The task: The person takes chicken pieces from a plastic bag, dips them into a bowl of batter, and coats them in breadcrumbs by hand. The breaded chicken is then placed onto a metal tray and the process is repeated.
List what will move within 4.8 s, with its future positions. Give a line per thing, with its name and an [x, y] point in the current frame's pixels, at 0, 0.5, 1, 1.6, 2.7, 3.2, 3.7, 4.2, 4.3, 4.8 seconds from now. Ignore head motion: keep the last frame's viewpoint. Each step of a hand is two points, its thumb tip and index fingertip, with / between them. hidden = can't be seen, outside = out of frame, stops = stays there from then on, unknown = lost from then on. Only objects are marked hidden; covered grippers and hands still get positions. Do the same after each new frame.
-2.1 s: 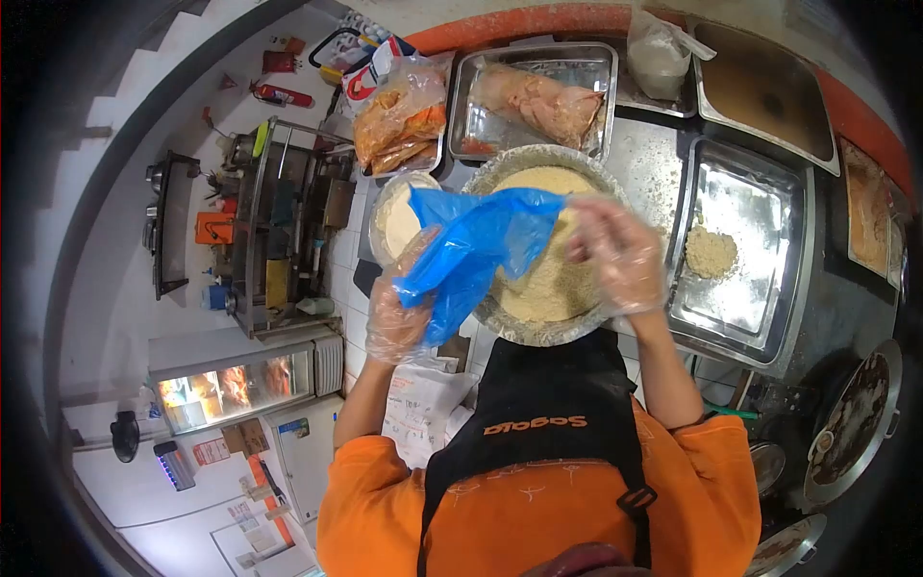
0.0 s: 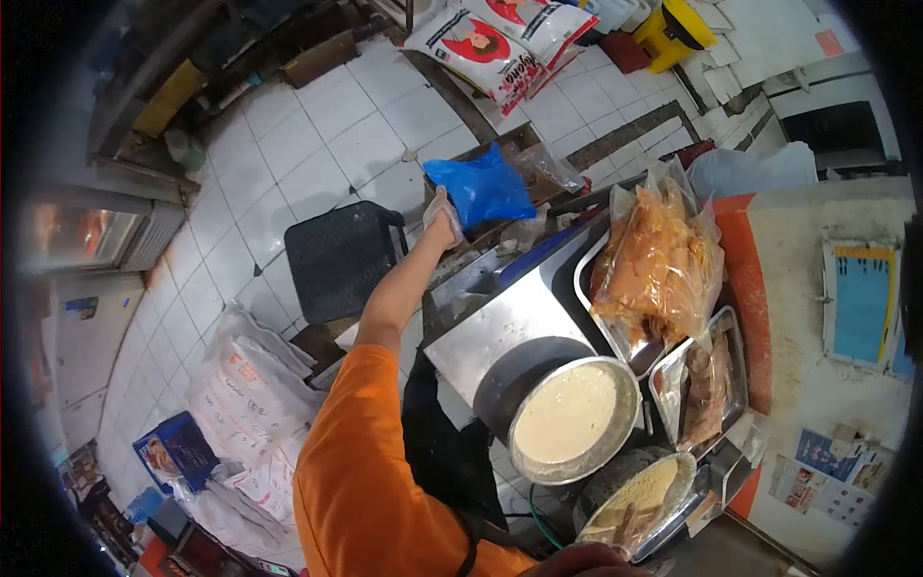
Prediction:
blue plastic bag: [483, 188] [499, 170] [481, 191] [464, 200] [478, 217] [478, 217] [478, 217] [478, 217] [478, 217] hidden
crumpled whitish plastic bag: [525, 231] [525, 231] [525, 231] [525, 231] [519, 239] [514, 216] [494, 177] [521, 188] [521, 188] hidden
clear empty plastic bag: [552, 167] [552, 167] [552, 167] [499, 169] [500, 165] [500, 165] hidden hidden hidden hidden
left hand: [445, 183]/[452, 194] [488, 209]/[505, 191] [499, 193]/[496, 186] [499, 207]/[495, 203] [514, 256]/[515, 257] [501, 213]/[501, 212] [464, 186]/[457, 180] [471, 213]/[476, 189] [483, 229]/[495, 200] [717, 265]/[712, 249]

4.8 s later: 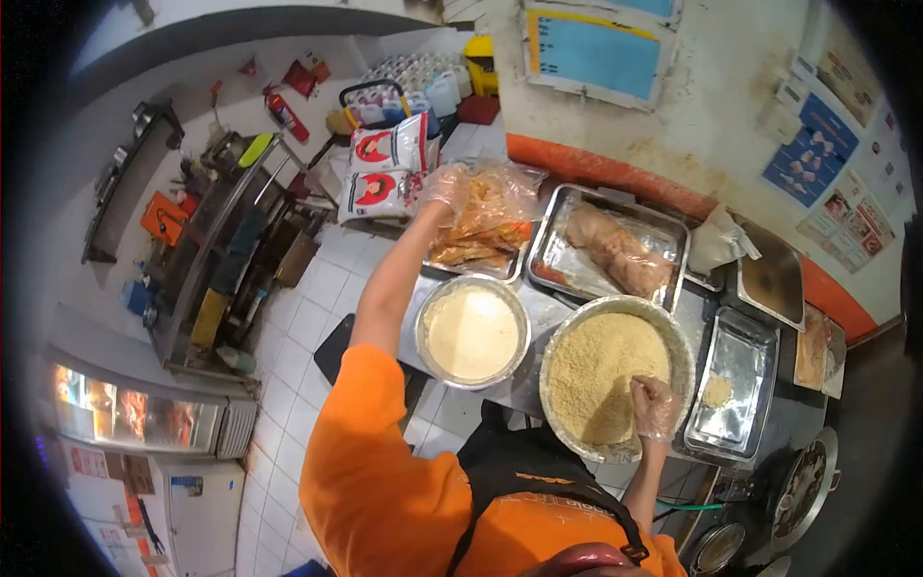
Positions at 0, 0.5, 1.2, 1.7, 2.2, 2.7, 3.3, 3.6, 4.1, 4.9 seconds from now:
chicken piece: hidden hidden [517, 302] [540, 330] [499, 329] [474, 340] [462, 335] [454, 324] [456, 329] [622, 360]
left hand: [463, 180]/[460, 176] [483, 186]/[479, 183] [496, 286]/[501, 267] [513, 330]/[513, 308] [491, 322]/[484, 305] [476, 346]/[470, 339] [459, 329]/[453, 325] [452, 316]/[445, 312] [444, 317]/[437, 313] [591, 362]/[588, 343]
right hand: [640, 387]/[641, 379] [641, 433]/[647, 426] [528, 302]/[527, 281] [551, 326]/[553, 308] [558, 340]/[567, 313] [627, 386]/[644, 359] [618, 393]/[630, 355] [617, 382]/[631, 348] [601, 388]/[622, 339] [628, 402]/[654, 384]

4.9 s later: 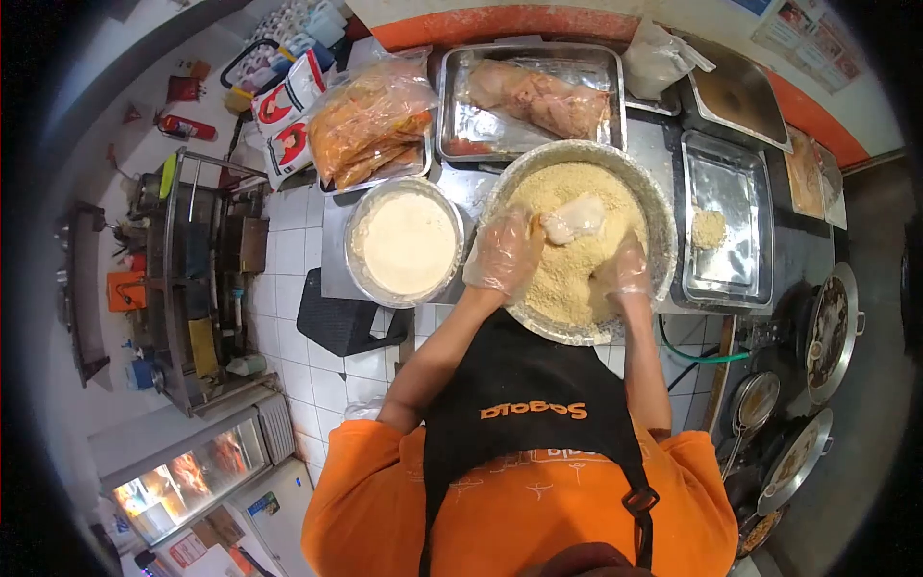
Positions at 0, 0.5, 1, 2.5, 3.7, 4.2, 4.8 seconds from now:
chicken piece: [571, 219] hidden hidden hidden [715, 247] [706, 251] [706, 251]
left hand: [534, 233]/[523, 211] [531, 227]/[531, 197] [536, 253]/[544, 216] [546, 262]/[558, 244] [394, 270]/[384, 228] [397, 197]/[396, 164] [359, 94]/[360, 86]
right hand: [601, 264]/[626, 237] [579, 259]/[602, 245] [598, 236]/[595, 216] [595, 235]/[604, 201] [744, 241]/[735, 235] [740, 262]/[745, 262] [740, 313]/[742, 309]

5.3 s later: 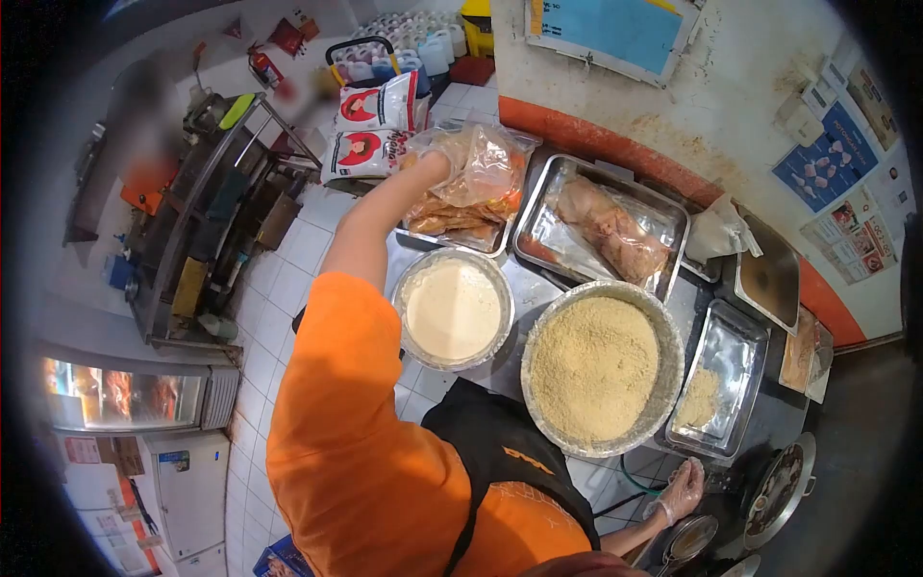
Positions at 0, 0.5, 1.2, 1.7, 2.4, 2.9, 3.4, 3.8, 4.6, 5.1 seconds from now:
chicken piece: hidden hidden [392, 321] [459, 313] [486, 314] [485, 324] [487, 323] [461, 309] [449, 334] [437, 312]
left hand: [458, 168]/[466, 160] [475, 174]/[491, 155] [381, 321]/[387, 298] [470, 342]/[458, 294] [473, 336]/[472, 305] [473, 344]/[475, 330] [460, 325]/[462, 309] [439, 307]/[443, 291] [445, 343]/[445, 333] [439, 308]/[433, 298]
right hand: [687, 464]/[690, 460] [694, 429]/[699, 423] [791, 147]/[802, 131] [533, 290]/[534, 255] [484, 316]/[487, 301] [482, 326]/[487, 308] [530, 297]/[522, 297] [519, 300]/[512, 296] [648, 360]/[642, 359] [588, 378]/[595, 334]

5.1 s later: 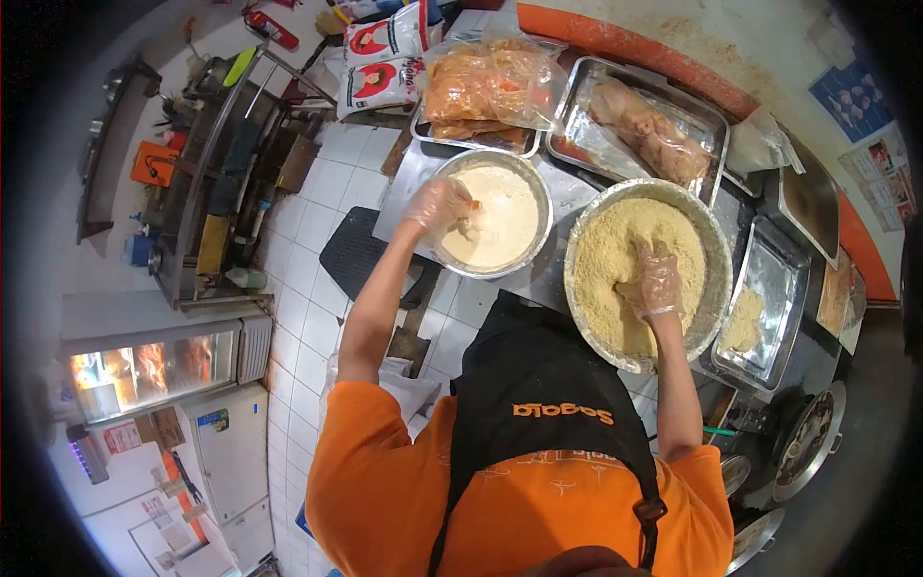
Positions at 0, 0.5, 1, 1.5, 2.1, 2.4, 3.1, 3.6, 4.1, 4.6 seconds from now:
chicken piece: [469, 216] [457, 190] [465, 190] [467, 184] [494, 196] [617, 193] hidden hidden [680, 250] [649, 277]
left hand: [471, 212]/[464, 203] [451, 177]/[441, 170] [466, 180]/[453, 170] [471, 172]/[457, 163] [509, 190]/[496, 182] [633, 197]/[623, 181] [629, 282]/[644, 252] [613, 302]/[633, 285] [599, 251]/[622, 233] [615, 267]/[643, 244]
right hand: [634, 286]/[640, 236] [651, 268]/[662, 237] [519, 269]/[520, 267] [527, 266]/[529, 261] [624, 262]/[642, 230] [647, 284]/[658, 259] [642, 291]/[662, 282] [677, 263]/[679, 246] [672, 258]/[689, 240] [633, 299]/[655, 294]

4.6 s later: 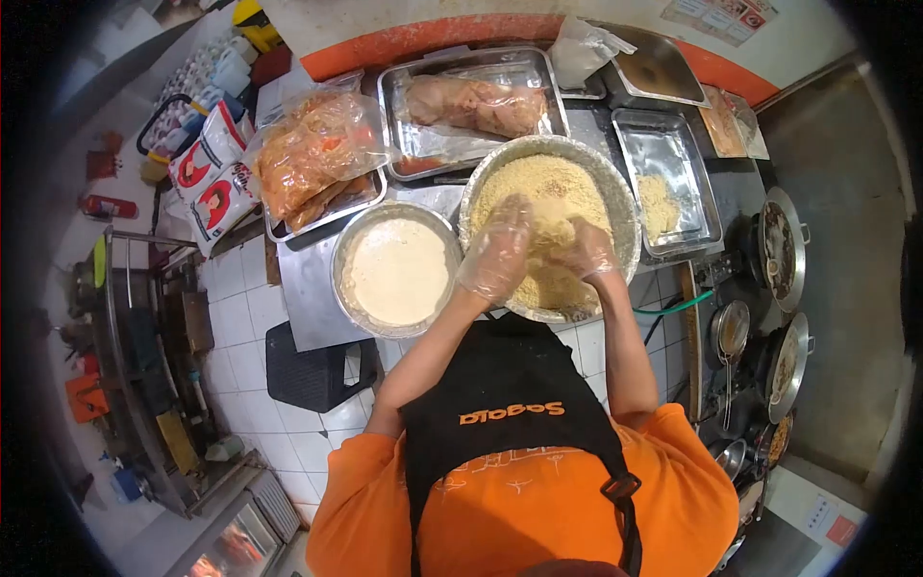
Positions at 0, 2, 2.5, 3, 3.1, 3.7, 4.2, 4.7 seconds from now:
chicken piece: [551, 231] [645, 169] stops
chicken piece: hidden hidden hidden hidden hidden [301, 128] [515, 217] [462, 237]
left hand: [517, 244]/[528, 209] [369, 195]/[361, 161] [328, 141]/[324, 136] [333, 163]/[328, 157] [334, 167]/[329, 161] [294, 127]/[290, 121] [510, 236]/[490, 213] [431, 255]/[424, 244]
right hand: [549, 258]/[566, 240] [656, 166]/[663, 160] [690, 220]/[690, 216] [693, 260]/[692, 257] [694, 257]/[693, 253] [687, 218]/[683, 208] [508, 212]/[497, 203] [490, 222]/[482, 199]

